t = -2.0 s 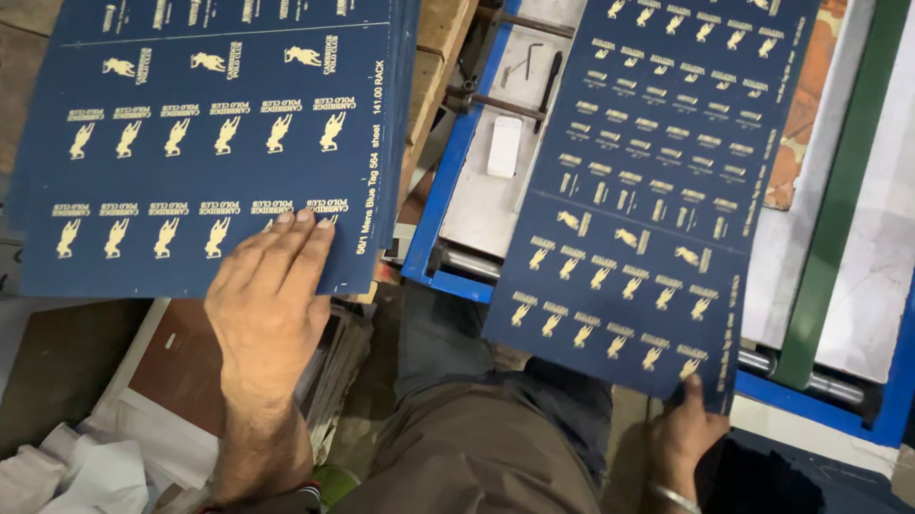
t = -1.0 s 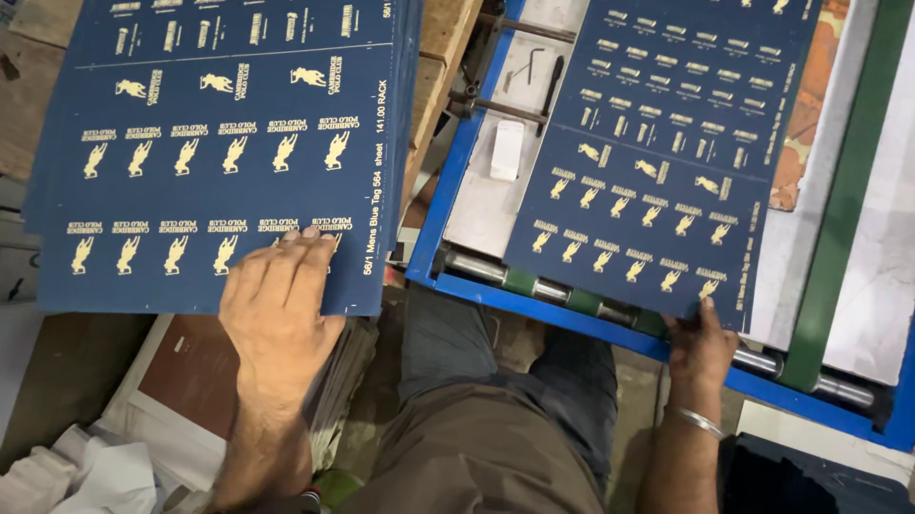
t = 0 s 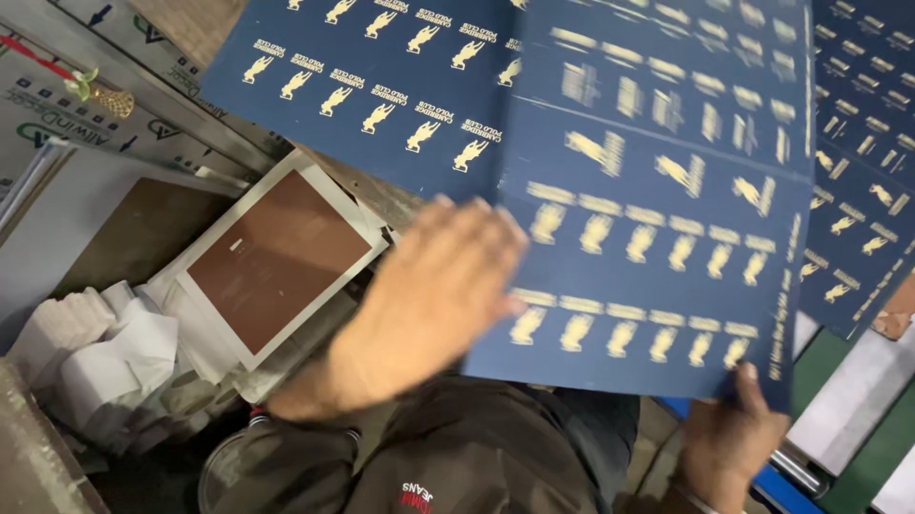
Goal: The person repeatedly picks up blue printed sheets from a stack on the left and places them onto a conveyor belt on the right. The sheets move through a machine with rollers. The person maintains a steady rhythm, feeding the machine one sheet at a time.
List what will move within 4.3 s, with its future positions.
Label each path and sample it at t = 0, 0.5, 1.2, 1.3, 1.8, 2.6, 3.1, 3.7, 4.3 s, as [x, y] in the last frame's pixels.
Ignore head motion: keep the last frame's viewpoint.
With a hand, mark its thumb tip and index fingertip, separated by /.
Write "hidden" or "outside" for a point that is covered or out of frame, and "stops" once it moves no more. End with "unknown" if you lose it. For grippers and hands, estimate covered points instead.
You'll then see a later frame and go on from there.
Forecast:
blue printed sheet: [672, 140] [787, 271] [807, 297] [804, 288] [811, 232] [879, 139] stops
blue printed sheet: [386, 57] [386, 57] outside outside outside outside [585, 58] [789, 228] [739, 268]
blue printed sheet: hidden hidden hidden hidden hidden hidden [321, 26] [321, 26] outside
left hand: [517, 309]/[515, 233] [463, 201]/[467, 172] [467, 229]/[477, 203] [466, 226]/[473, 207] [453, 207]/[465, 161] [336, 41]/[321, 30] [596, 376]/[615, 305] [445, 226]/[465, 184] [449, 224]/[467, 185]
right hand: [743, 367]/[758, 340] [794, 463]/[813, 457] [728, 474]/[749, 467] [735, 461]/[752, 456] [748, 407]/[745, 402] [727, 396]/[723, 378] [642, 321]/[622, 277] [801, 400]/[820, 395] [728, 434]/[739, 430]

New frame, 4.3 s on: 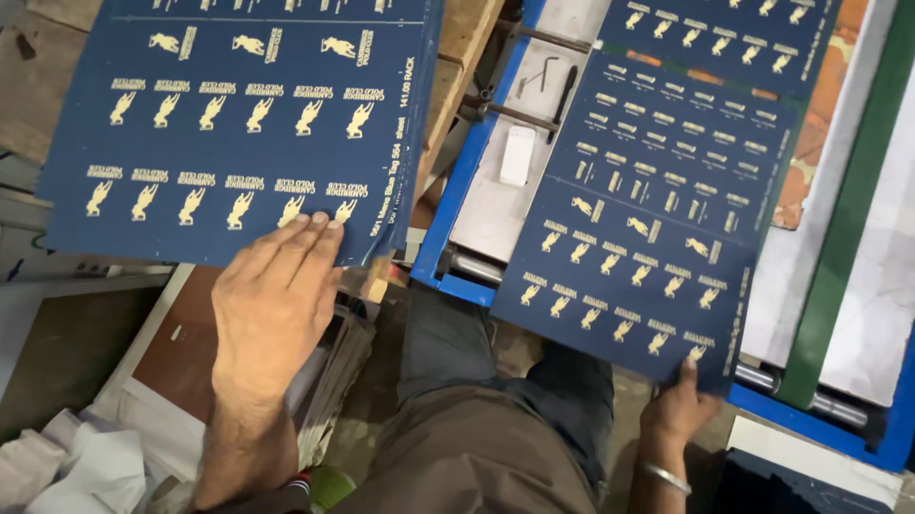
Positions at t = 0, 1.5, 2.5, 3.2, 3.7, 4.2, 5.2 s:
blue printed sheet: [650, 207] [718, 47] [718, 47] [718, 47] hidden hidden hidden
blue printed sheet: [257, 20] [306, 45] [673, 207] [673, 165] [674, 98] stops
blue printed sheet: hidden [89, 122] [252, 31] [269, 23] [248, 27] [360, 76] [665, 209]
blue printed sheet: hidden hidden hidden hidden hidden [98, 151] [251, 51]
left hand: [336, 266]/[337, 224] [413, 292]/[412, 246] [353, 262]/[346, 211] [347, 255]/[346, 220] [332, 276]/[336, 224] [512, 341]/[515, 280] [326, 231]/[318, 194]
right hand: [692, 360]/[701, 353] [543, 330]/[528, 282] [726, 359]/[740, 352] [712, 306]/[722, 304] [691, 288]/[682, 281] [559, 310]/[547, 262] [730, 364]/[738, 355]

